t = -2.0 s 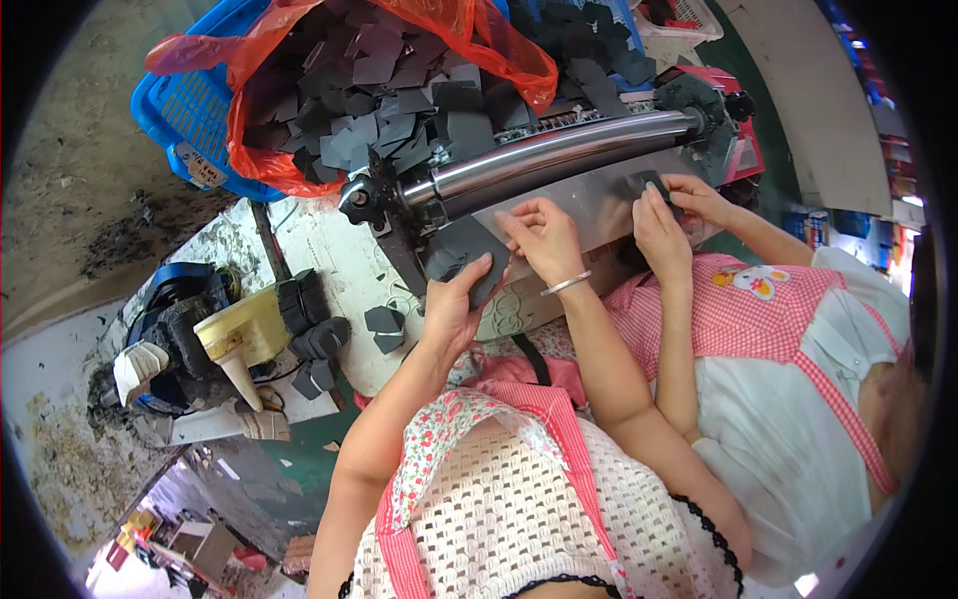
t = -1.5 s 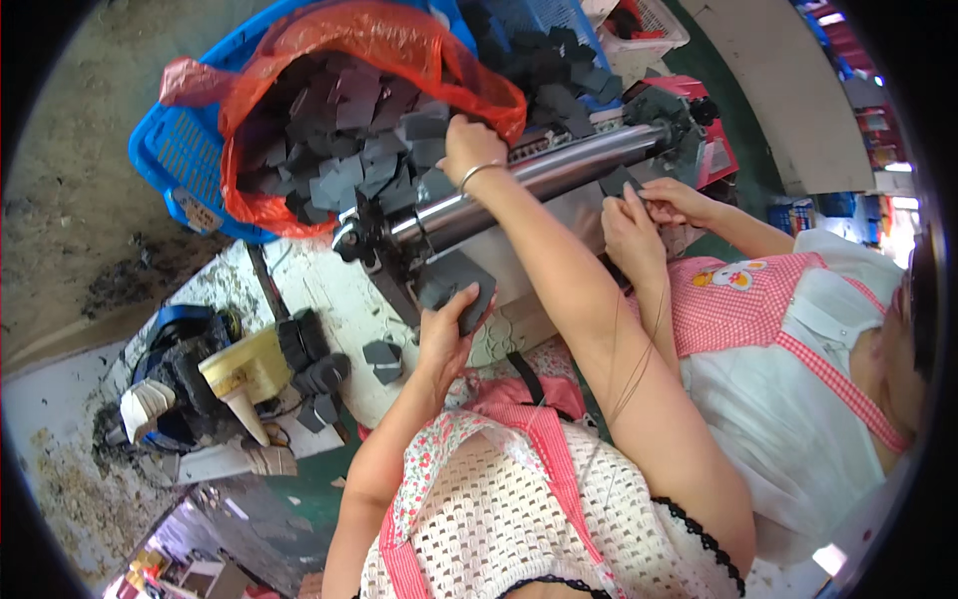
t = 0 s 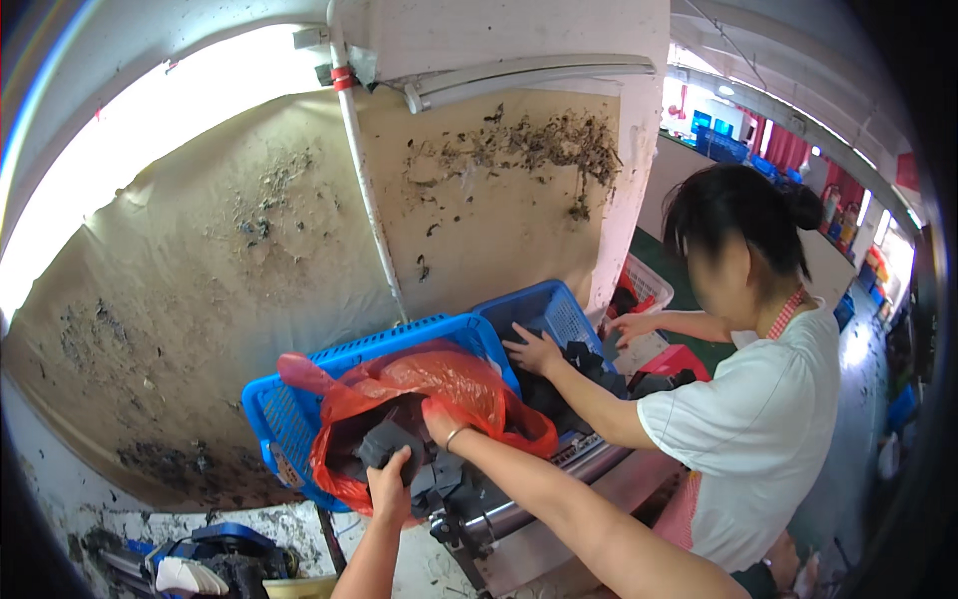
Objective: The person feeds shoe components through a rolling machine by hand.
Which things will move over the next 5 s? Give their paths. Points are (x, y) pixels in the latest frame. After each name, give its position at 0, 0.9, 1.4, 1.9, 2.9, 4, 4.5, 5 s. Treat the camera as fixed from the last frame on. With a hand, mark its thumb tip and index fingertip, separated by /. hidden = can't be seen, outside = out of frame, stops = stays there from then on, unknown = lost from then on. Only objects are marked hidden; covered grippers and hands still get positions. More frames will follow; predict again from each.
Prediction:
stack of dark gray shoe pieces: (389, 446) (422, 474) (513, 549) stops
red plastic bag of dark pieces: (427, 424) (443, 440) stops
left hand: (408, 452)/(399, 441) (440, 476)/(435, 465) (524, 557)/(528, 547) (524, 550)/(522, 546) (527, 550)/(519, 546) (517, 542)/(523, 541) (527, 545)/(529, 541) (516, 542)/(524, 543)
right hand: (427, 403)/(429, 400) (534, 525)/(550, 518) (536, 530)/(544, 541) (530, 545)/(534, 543) (535, 521)/(543, 520) (529, 538)/(539, 532) (536, 528)/(548, 525) (526, 542)/(533, 540)

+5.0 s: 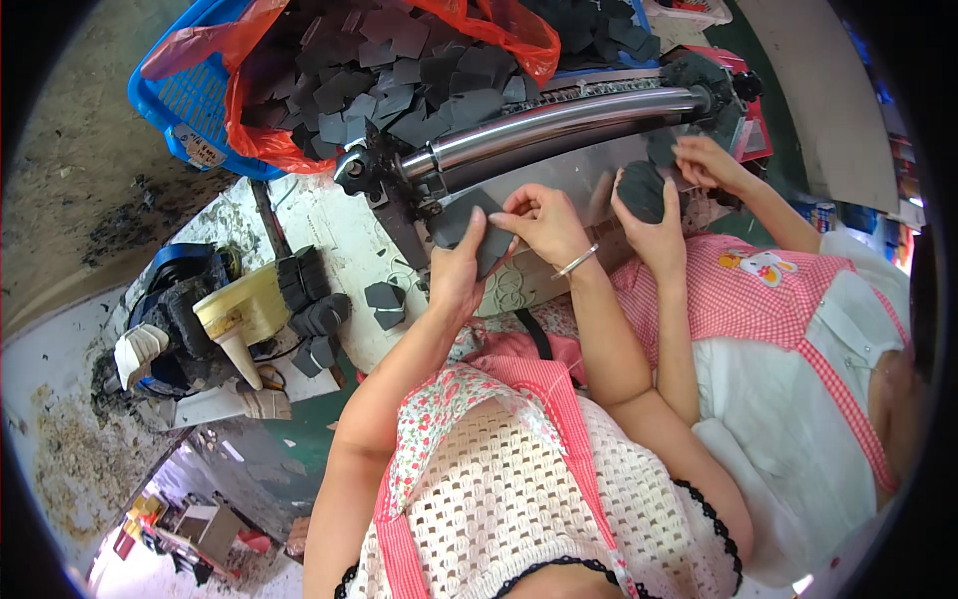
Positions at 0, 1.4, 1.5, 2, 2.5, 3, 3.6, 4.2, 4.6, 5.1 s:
stack of dark gray shoe pieces: (469, 228) (474, 238) (471, 238) (471, 228) (463, 241) (471, 231) (475, 225) (481, 214) (480, 221) (492, 207)
left hand: (479, 216)/(491, 219) (491, 234)/(497, 225) (490, 237)/(493, 227) (488, 213)/(495, 214) (478, 234)/(475, 223) (489, 225)/(493, 219) (476, 210)/(493, 214) (489, 214)/(501, 216) stops
right hand: (493, 218)/(504, 216) (516, 179)/(534, 188) (505, 190)/(523, 193) (500, 207)/(502, 206) (504, 209)/(514, 204) (523, 183)/(535, 187) (505, 198)/(512, 202) (506, 189)/(519, 194) (513, 182)/(523, 192) (515, 180)/(528, 190)

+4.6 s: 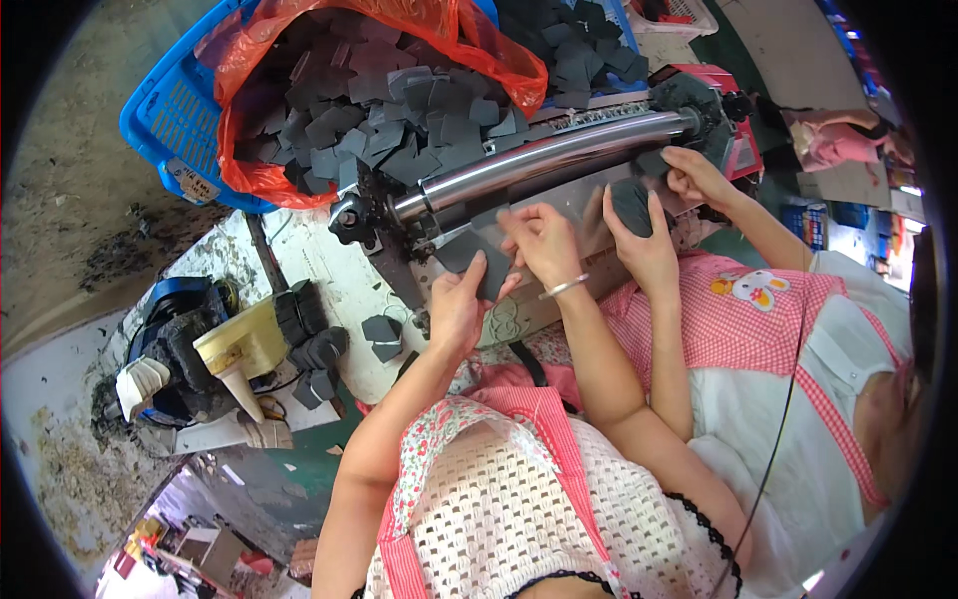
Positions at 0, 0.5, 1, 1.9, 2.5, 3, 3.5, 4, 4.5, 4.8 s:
stack of dark gray shoe pieces: (383, 337) (383, 337) (383, 337) (383, 337) (383, 337) (383, 337) (383, 337) (381, 337) (389, 342) (379, 361)
red plastic bag of dark pieces: (374, 93) (374, 93) (374, 93) (374, 93) (376, 75) (380, 70) (365, 90) stops
white rubber band: (385, 343) (385, 343) (385, 343) (385, 343) (385, 343) (385, 343) (385, 343) (384, 344) (389, 348) (381, 369)
left hand: (477, 254)/(499, 262) (480, 260)/(490, 273) (487, 269)/(492, 271) (339, 216)/(331, 199) (415, 90)/(403, 25) (418, 56)/(419, 12) (399, 103)/(406, 70) (402, 347)/(360, 325) (415, 352)/(395, 342) (399, 377)/(384, 360)
right hand: (505, 219)/(514, 227) (506, 216)/(520, 225) (505, 201)/(528, 190) (387, 90)/(373, 52) (368, 9)/outside (445, 47)/(440, 35) (421, 161)/(424, 147) (369, 361)/(373, 349) (402, 358)/(403, 348) (399, 370)/(400, 360)

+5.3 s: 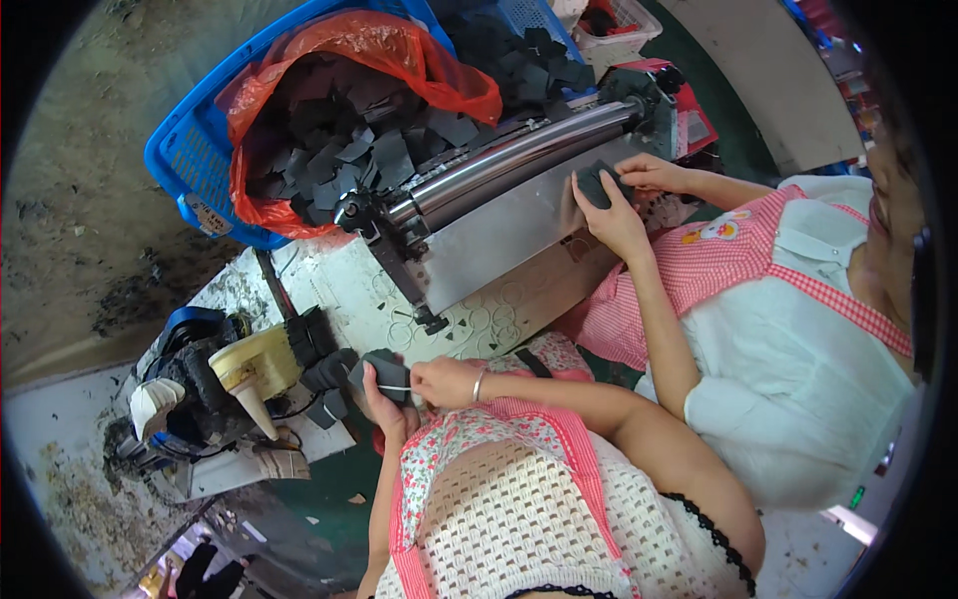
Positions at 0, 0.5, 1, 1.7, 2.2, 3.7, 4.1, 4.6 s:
stack of dark gray shoe pieces: (382, 380) (383, 359) (403, 338) (406, 312) (461, 273) (452, 256) stops
white rubber band: (395, 388) (405, 381) (419, 373) hidden hidden hidden hidden hidden
left hand: (364, 367)/(378, 357) (354, 369)/(388, 337) (385, 324)/(408, 302) (429, 311)/(417, 279) (482, 276)/(467, 266) (471, 253)/(459, 249) stops
right hand: (416, 386)/(422, 384) (436, 376)/(438, 379) (447, 394)/(448, 386) (504, 345)/(505, 344) (497, 277)/(498, 265) (479, 238)/(496, 235) (478, 243)/(496, 233) (481, 231)/(494, 227)

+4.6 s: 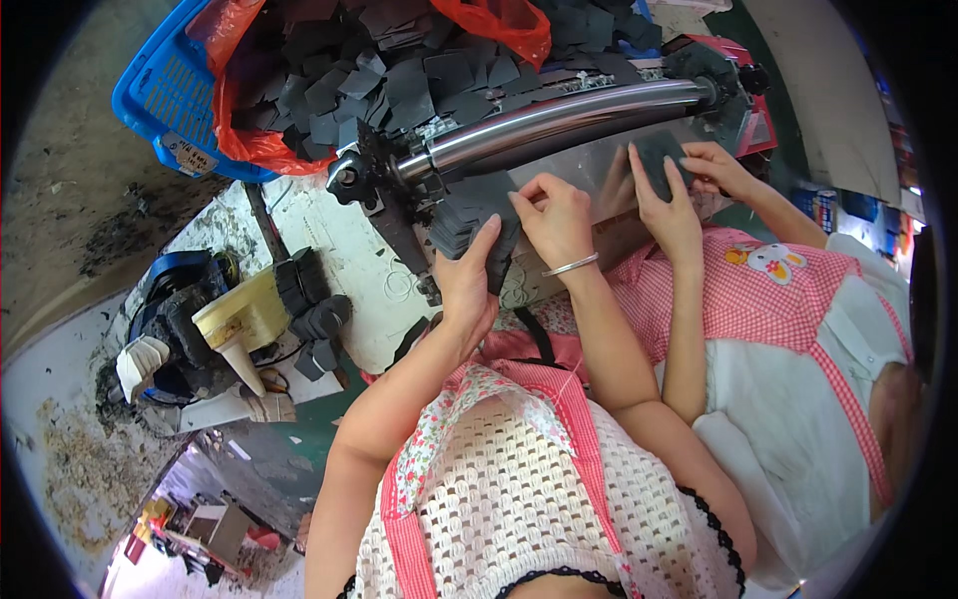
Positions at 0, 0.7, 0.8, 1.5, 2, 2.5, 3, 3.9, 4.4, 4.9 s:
right hand: (508, 197)/(523, 193) (507, 205)/(520, 204) (508, 199)/(522, 201) (502, 214)/(514, 202) (503, 201)/(519, 196) (503, 192)/(513, 195) (505, 185)/(520, 194) (509, 129)/(526, 125) (459, 83)/(464, 76) (368, 37)/(353, 29)

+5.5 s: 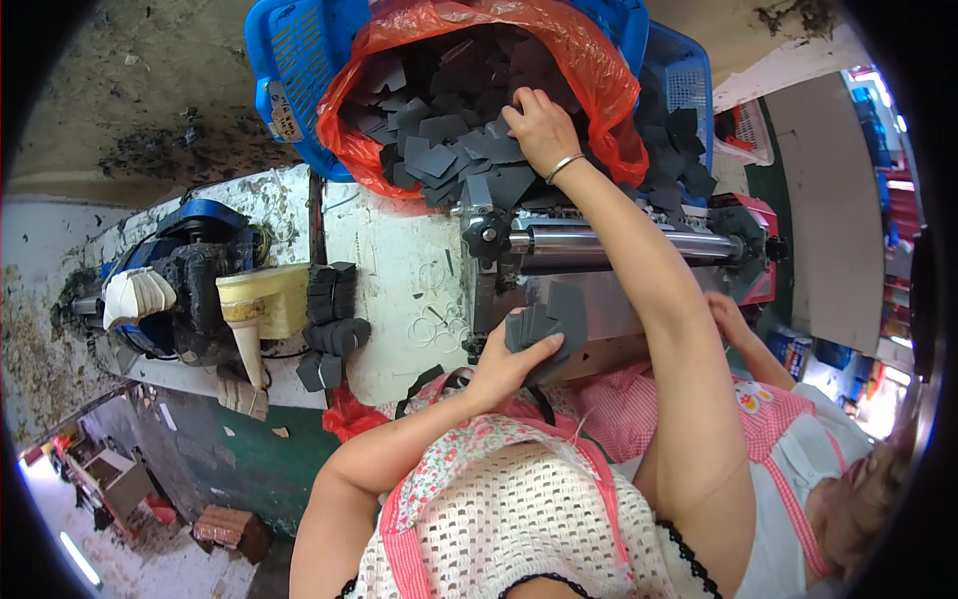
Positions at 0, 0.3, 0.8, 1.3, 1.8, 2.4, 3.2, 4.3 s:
stack of dark gray shoe pieces: (545, 329) (461, 260) (441, 140) (460, 137) (442, 128) (411, 275) (426, 291) (438, 303)
single dark gray shoe piece: hidden hidden hidden hidden (561, 163) (610, 211) hidden hidden
left hand: (557, 339)/(549, 320) (469, 276)/(459, 238) (448, 131)/(454, 133) (463, 125)/(472, 130) (455, 127)/(452, 125) (412, 274)/(416, 254) (428, 289)/(436, 279) (441, 305)/(449, 286)
right hand: (509, 130)/(514, 115) (503, 171)/(511, 146) (484, 161)/(496, 147) (495, 149)/(504, 152) (610, 185)/(595, 176) (625, 224)/(600, 217) (503, 149)/(503, 146) (471, 150)/(465, 144)

